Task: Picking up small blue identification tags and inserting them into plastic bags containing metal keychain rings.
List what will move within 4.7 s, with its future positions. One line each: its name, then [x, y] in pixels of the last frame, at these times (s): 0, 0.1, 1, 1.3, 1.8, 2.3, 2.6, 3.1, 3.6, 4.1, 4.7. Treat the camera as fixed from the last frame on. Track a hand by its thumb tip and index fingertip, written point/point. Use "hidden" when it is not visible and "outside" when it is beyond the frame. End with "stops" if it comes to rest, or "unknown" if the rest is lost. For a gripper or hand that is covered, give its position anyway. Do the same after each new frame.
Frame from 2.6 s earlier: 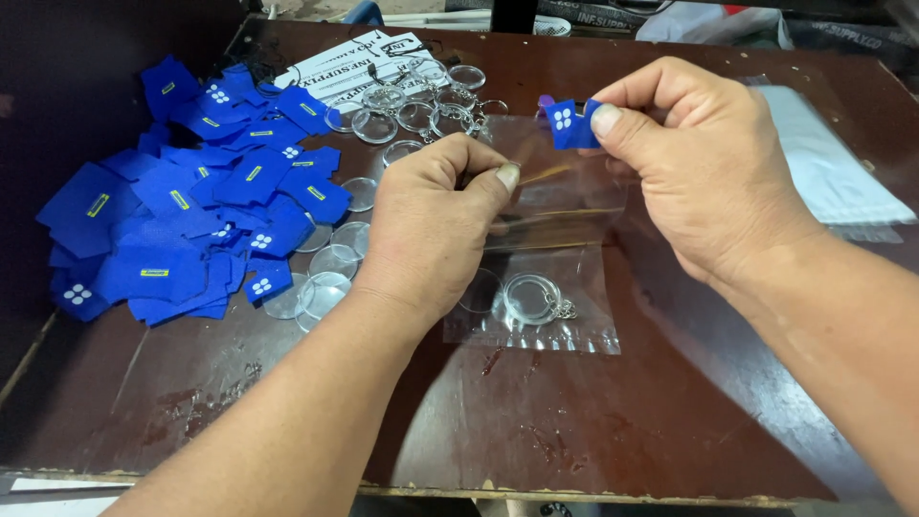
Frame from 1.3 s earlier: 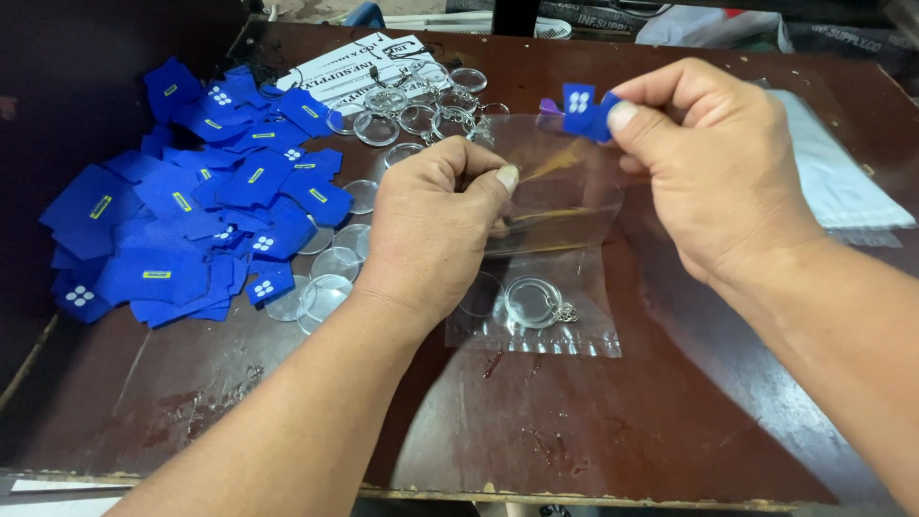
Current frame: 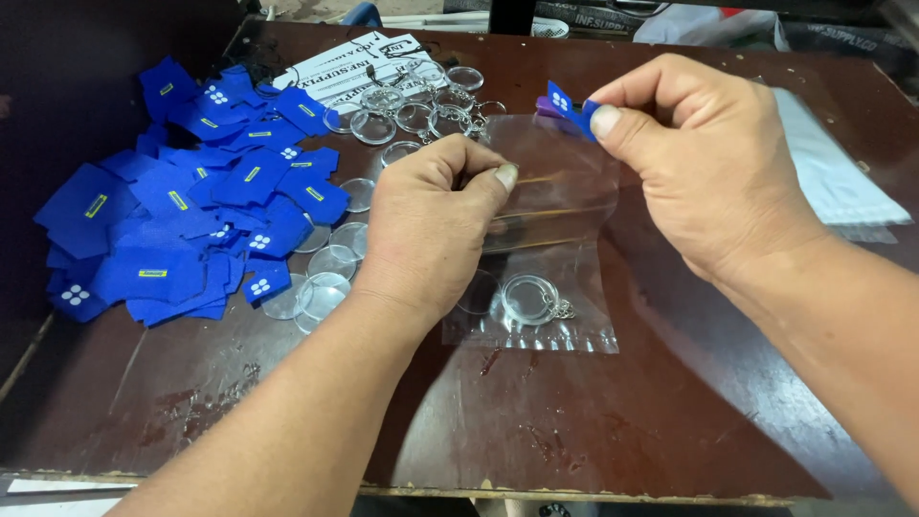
small blue tag with white dots: [573, 112] [576, 110] [567, 140] [581, 124] [587, 113] [584, 107] [584, 105] [544, 198] [550, 203] [571, 190] [582, 175]
left hand: [507, 174]/[506, 196] [507, 175]/[508, 195] [509, 153]/[458, 204] [501, 161]/[504, 190] [505, 165]/[495, 179] [501, 163]/[496, 177] [503, 168]/[499, 178] [505, 169]/[497, 181] [490, 154]/[479, 164] [492, 159]/[490, 169] [494, 164]/[492, 175]
right hand: [598, 119]/[588, 120] [606, 109]/[597, 105] [594, 134]/[588, 135] [610, 118]/[604, 121] [610, 103]/[616, 103] [609, 95]/[612, 92] [606, 91]/[610, 98] [581, 133]/[573, 147] [579, 180]/[563, 169] [580, 191]/[580, 204] [597, 186]/[602, 175]

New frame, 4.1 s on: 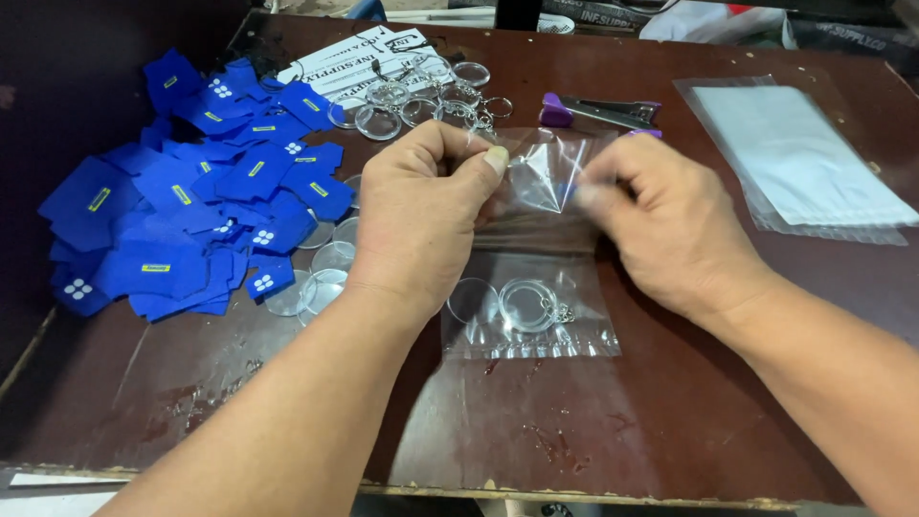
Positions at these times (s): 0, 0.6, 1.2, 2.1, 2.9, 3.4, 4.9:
small blue tag with white dots: [577, 188] [589, 173] [597, 174] [591, 176] [619, 50] [578, 123] [575, 146]
right hand: [587, 190]/[587, 203] [604, 185]/[610, 174] [615, 179]/[614, 185] [612, 187]/[606, 186] [641, 57]/[650, 71] [599, 124]/[602, 130] [598, 140]/[598, 153]

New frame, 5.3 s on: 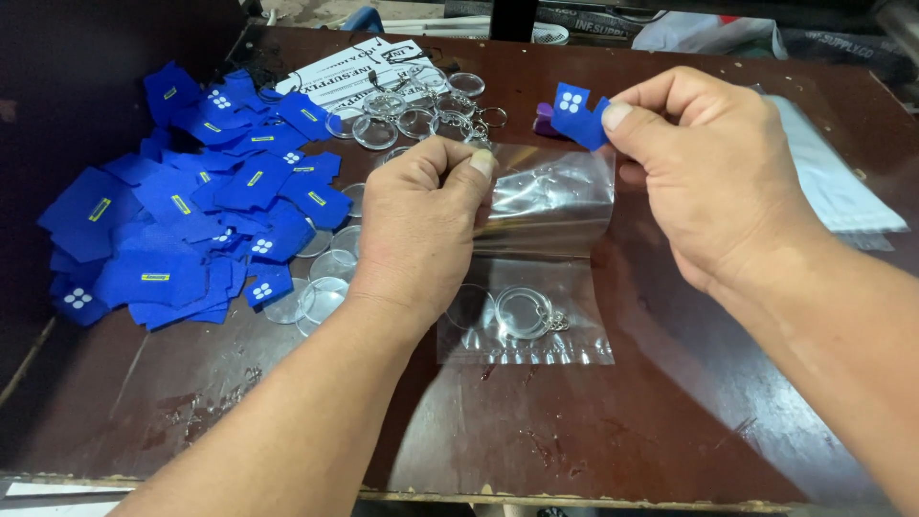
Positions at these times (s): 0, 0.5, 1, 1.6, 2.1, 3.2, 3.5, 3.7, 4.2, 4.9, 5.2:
small blue tag with white dots: [580, 118] [564, 150] [560, 157] [555, 166] [598, 170] [623, 160] [617, 141] [621, 88] [599, 74] [580, 92] [576, 104]
left hand: [485, 161]/[491, 186] [483, 158]/[491, 182] [483, 153]/[491, 179] [486, 154]/[494, 176] [483, 156]/[492, 175] [482, 170]/[495, 159] [494, 169]/[495, 173] [489, 165]/[490, 173] [494, 169]/[491, 161] [493, 167]/[490, 181] [495, 171]/[492, 184]
right hand: [607, 111]/[605, 124] [584, 156]/[587, 164] [653, 170]/[638, 155] [567, 185]/[576, 161] [610, 188]/[600, 174] [634, 178]/[622, 161] [618, 166]/[629, 154] [639, 97]/[643, 87] [619, 75]/[623, 73] [602, 98]/[606, 109] [601, 106]/[601, 116]

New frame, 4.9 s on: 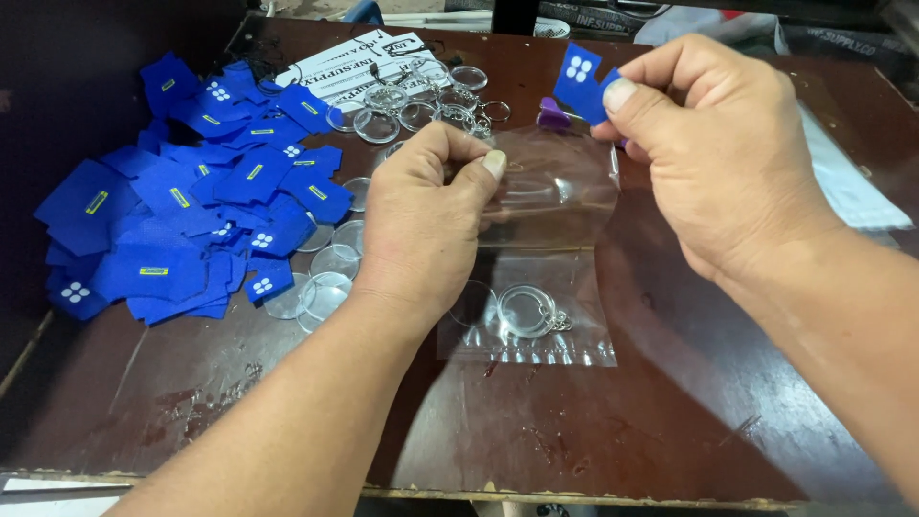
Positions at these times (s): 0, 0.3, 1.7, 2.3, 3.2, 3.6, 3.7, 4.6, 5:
small blue tag with white dots: [586, 85] [581, 97] [579, 135] [580, 142] [577, 152] [582, 127] [580, 120] [573, 182] [570, 183]
right hand: [608, 91]/[613, 102] [607, 99]/[607, 109] [604, 141]/[605, 151] [601, 142]/[598, 152] [608, 149]/[596, 163] [605, 153]/[598, 151] [602, 152]/[599, 154] [594, 147]/[569, 145] [597, 184]/[585, 147]

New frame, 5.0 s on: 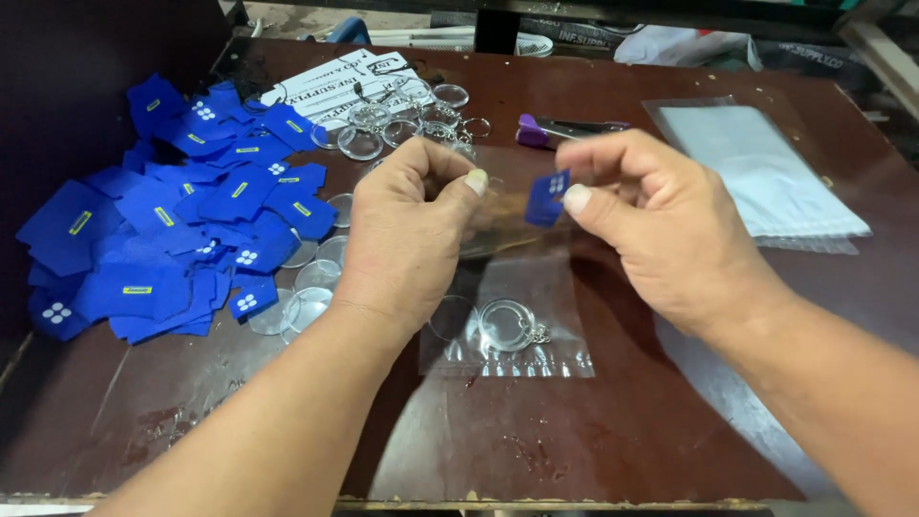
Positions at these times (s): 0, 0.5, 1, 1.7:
small blue tag with white dots: [547, 198] [567, 152] [580, 134] [534, 162]
clear plastic bag with keychain ring: [510, 266] [517, 212] [540, 196] [513, 167]
left hand: [479, 178]/[474, 185] [485, 128]/[482, 137] [438, 135]/[445, 136] [496, 91]/[512, 110]
right hand: [572, 199]/[560, 165] [590, 134]/[576, 102] [581, 72]/[571, 84] outside/[643, 17]

